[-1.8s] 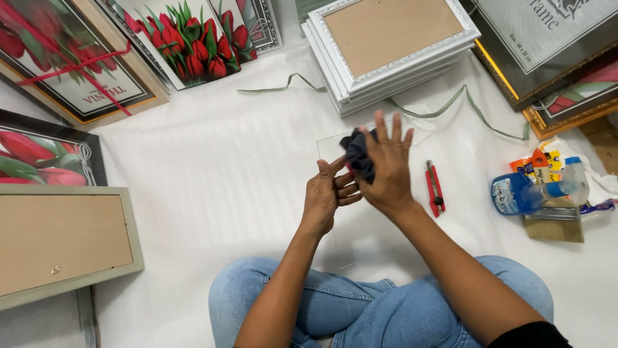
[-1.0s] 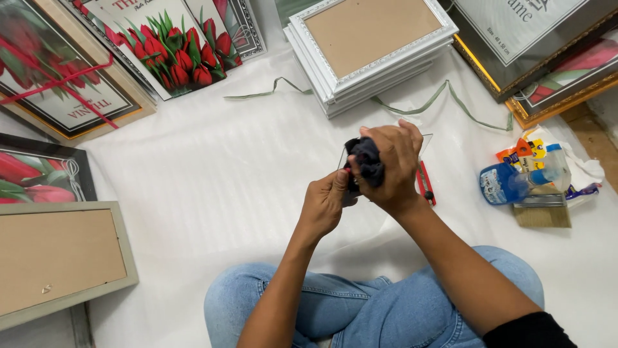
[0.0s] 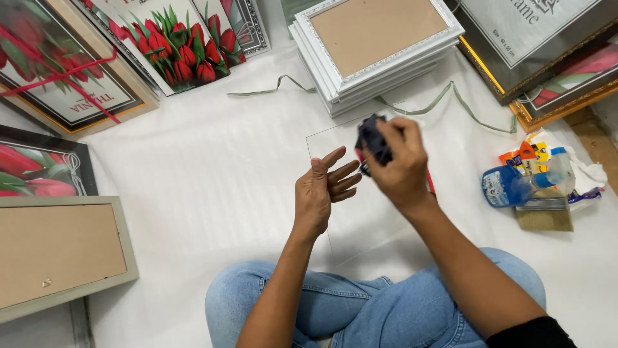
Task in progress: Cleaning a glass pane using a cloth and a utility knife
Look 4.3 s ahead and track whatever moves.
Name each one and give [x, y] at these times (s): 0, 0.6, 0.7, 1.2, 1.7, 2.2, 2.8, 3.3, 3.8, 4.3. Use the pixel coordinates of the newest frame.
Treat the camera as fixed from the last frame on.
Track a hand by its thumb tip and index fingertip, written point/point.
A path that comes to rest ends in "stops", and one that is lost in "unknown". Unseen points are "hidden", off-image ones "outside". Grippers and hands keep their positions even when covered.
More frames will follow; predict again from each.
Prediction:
clear glass pane: [362, 179] [361, 183] [362, 181] [334, 170] [336, 154] [352, 168] [358, 170] [362, 168] [358, 166] [363, 157]
dark navy cloth with red and white print: [374, 141] [359, 154] [377, 140] [407, 173] [409, 164] [422, 166] [392, 150] [356, 155] [379, 125] [403, 111]
left hand: [310, 157]/[342, 150] [309, 159]/[337, 152] [307, 158]/[335, 152] [223, 183]/[242, 153] [216, 171]/[277, 139] [268, 153]/[307, 142] [286, 152]/[321, 146] [303, 155]/[331, 151] [292, 154]/[325, 149] [294, 159]/[325, 153]
right hand: [364, 145]/[375, 125] [355, 154]/[358, 137] [372, 142]/[378, 126] [400, 137]/[400, 135] [416, 135]/[405, 130] [422, 143]/[412, 140] [388, 147]/[389, 134] [335, 170]/[346, 162] [363, 149]/[380, 116] [392, 135]/[399, 103]

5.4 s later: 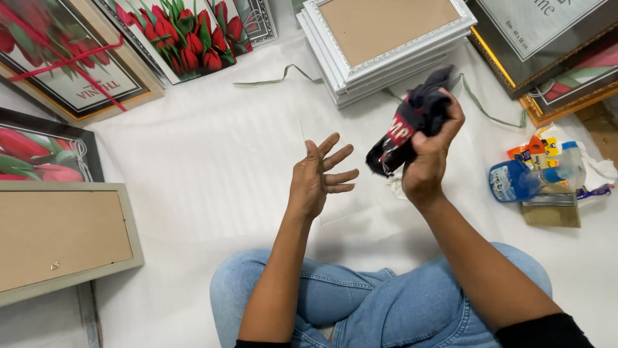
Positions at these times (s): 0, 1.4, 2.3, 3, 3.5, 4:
clear glass pane: [365, 155] [360, 151] [356, 150] [373, 170] [365, 174] [367, 181]
dark navy cloth with red and white print: [413, 121] [364, 129] [366, 130] [454, 120] [427, 136] [380, 159]
left hand: [303, 138]/[335, 138] [287, 138]/[321, 135] [280, 138]/[312, 135] [308, 148]/[327, 149] [312, 161]/[302, 174] [355, 151]/[357, 153]
right hand: [405, 137]/[433, 93] [348, 159]/[353, 149] [367, 147]/[363, 135] [476, 98]/[469, 88] [449, 107]/[441, 111] [393, 135]/[385, 135]

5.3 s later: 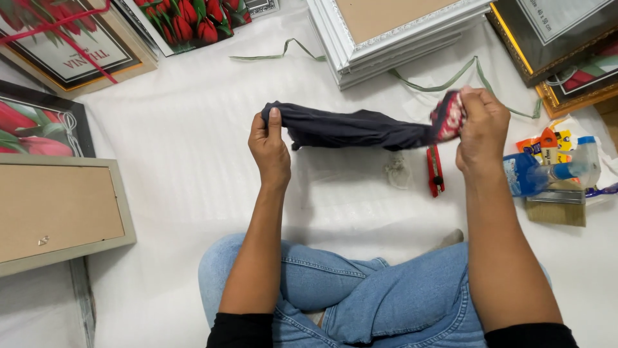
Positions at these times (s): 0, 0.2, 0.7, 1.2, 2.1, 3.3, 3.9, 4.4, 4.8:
dark navy cloth with red and white print: [362, 128] [353, 142] [357, 141] [356, 141] [368, 115] [365, 127] [366, 144] [371, 158] [374, 159]
left hand: [275, 112]/[286, 113] [291, 115]/[304, 117] [301, 114]/[308, 122] [292, 111]/[282, 93] [297, 110]/[296, 108] [278, 129]/[276, 122] [320, 134]/[315, 154] [346, 151]/[336, 105] [340, 155]/[338, 145]
right hand: [465, 89]/[453, 102] [401, 138]/[406, 118] [387, 121]/[386, 124] [410, 101]/[403, 118] [432, 102]/[427, 86] [440, 139]/[449, 97] [404, 121]/[411, 141] [383, 149]/[378, 150] [404, 139]/[396, 136]

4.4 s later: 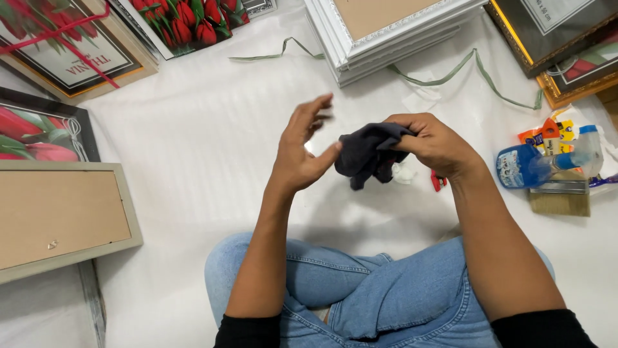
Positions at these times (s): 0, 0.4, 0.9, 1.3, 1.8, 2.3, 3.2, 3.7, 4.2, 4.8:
clear glass pane: [356, 162] [356, 162] [356, 162] [356, 162] [356, 162] [356, 162] [357, 162] [365, 156] [360, 145] [367, 133]
dark navy cloth with red and white print: [371, 152] [375, 153] [363, 152] [358, 163] [358, 162] [363, 153] [414, 151] [421, 136] [344, 138] [384, 110]
left hand: [345, 145]/[334, 99] [340, 150]/[338, 139] [333, 179]/[331, 171] [334, 162]/[311, 173] [331, 170]/[317, 172] [363, 167]/[366, 160] [323, 151]/[301, 157] [317, 128]/[326, 142] [301, 121]/[323, 123] [317, 117]/[341, 110]
right hand: [383, 143]/[378, 143] [405, 131]/[396, 129] [400, 170]/[390, 170] [383, 153]/[397, 137] [369, 157]/[401, 145] [365, 132]/[364, 142] [418, 141]/[419, 138] [427, 132]/[434, 120] [332, 148]/[338, 138] [374, 114]/[376, 105]

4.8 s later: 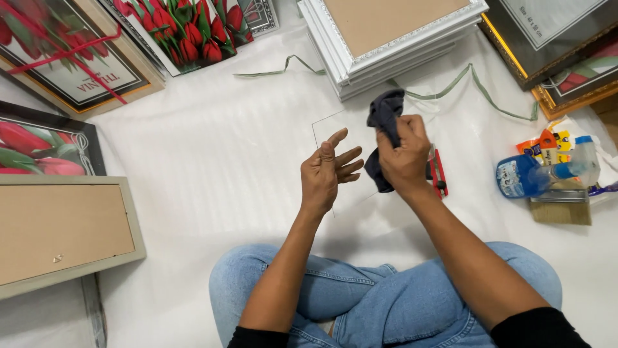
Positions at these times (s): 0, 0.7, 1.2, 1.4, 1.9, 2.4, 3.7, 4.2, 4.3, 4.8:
clear glass pane: [372, 157] [370, 150] [366, 143] [360, 137] [340, 136] [350, 138] [388, 163] [394, 160] [394, 158] [392, 168]
dark navy cloth with red and white print: [385, 130] [396, 124] [422, 115] [356, 134] [338, 160] [328, 172] [343, 144] [353, 123] [344, 125] [433, 135]
left hand: [321, 139]/[343, 131] [317, 142]/[340, 133] [300, 138]/[329, 129] [295, 137]/[319, 129] [270, 131]/[295, 123] [273, 133]/[300, 123] [320, 137]/[343, 162] [345, 146]/[364, 155] [343, 145]/[363, 155] [356, 148]/[373, 144]
right hand: [375, 134]/[378, 126] [388, 125]/[389, 124] [411, 115]/[416, 116] [349, 151]/[358, 145] [340, 180]/[339, 169] [332, 191]/[328, 171] [329, 165]/[323, 130] [331, 119]/[343, 113] [327, 130]/[335, 106] [429, 102]/[433, 120]

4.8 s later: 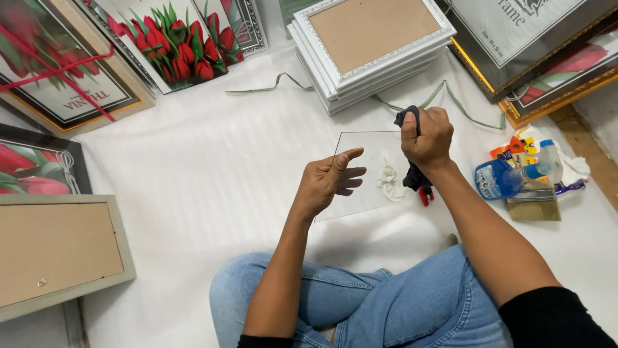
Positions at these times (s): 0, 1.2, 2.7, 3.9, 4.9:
clear glass pane: [379, 172] [360, 159] [352, 156] [348, 160] [356, 162]
dark navy cloth with red and white print: [412, 143] [390, 137] [426, 153] [382, 193] [391, 121]
left hand: [346, 153]/[360, 151] [297, 145]/[323, 142] [274, 136]/[253, 121] [292, 144]/[325, 141] [283, 148]/[321, 142]
right hand: [407, 114]/[411, 130] [376, 129]/[387, 100] [412, 139]/[404, 115] [380, 144]/[379, 133] [381, 135]/[386, 112]

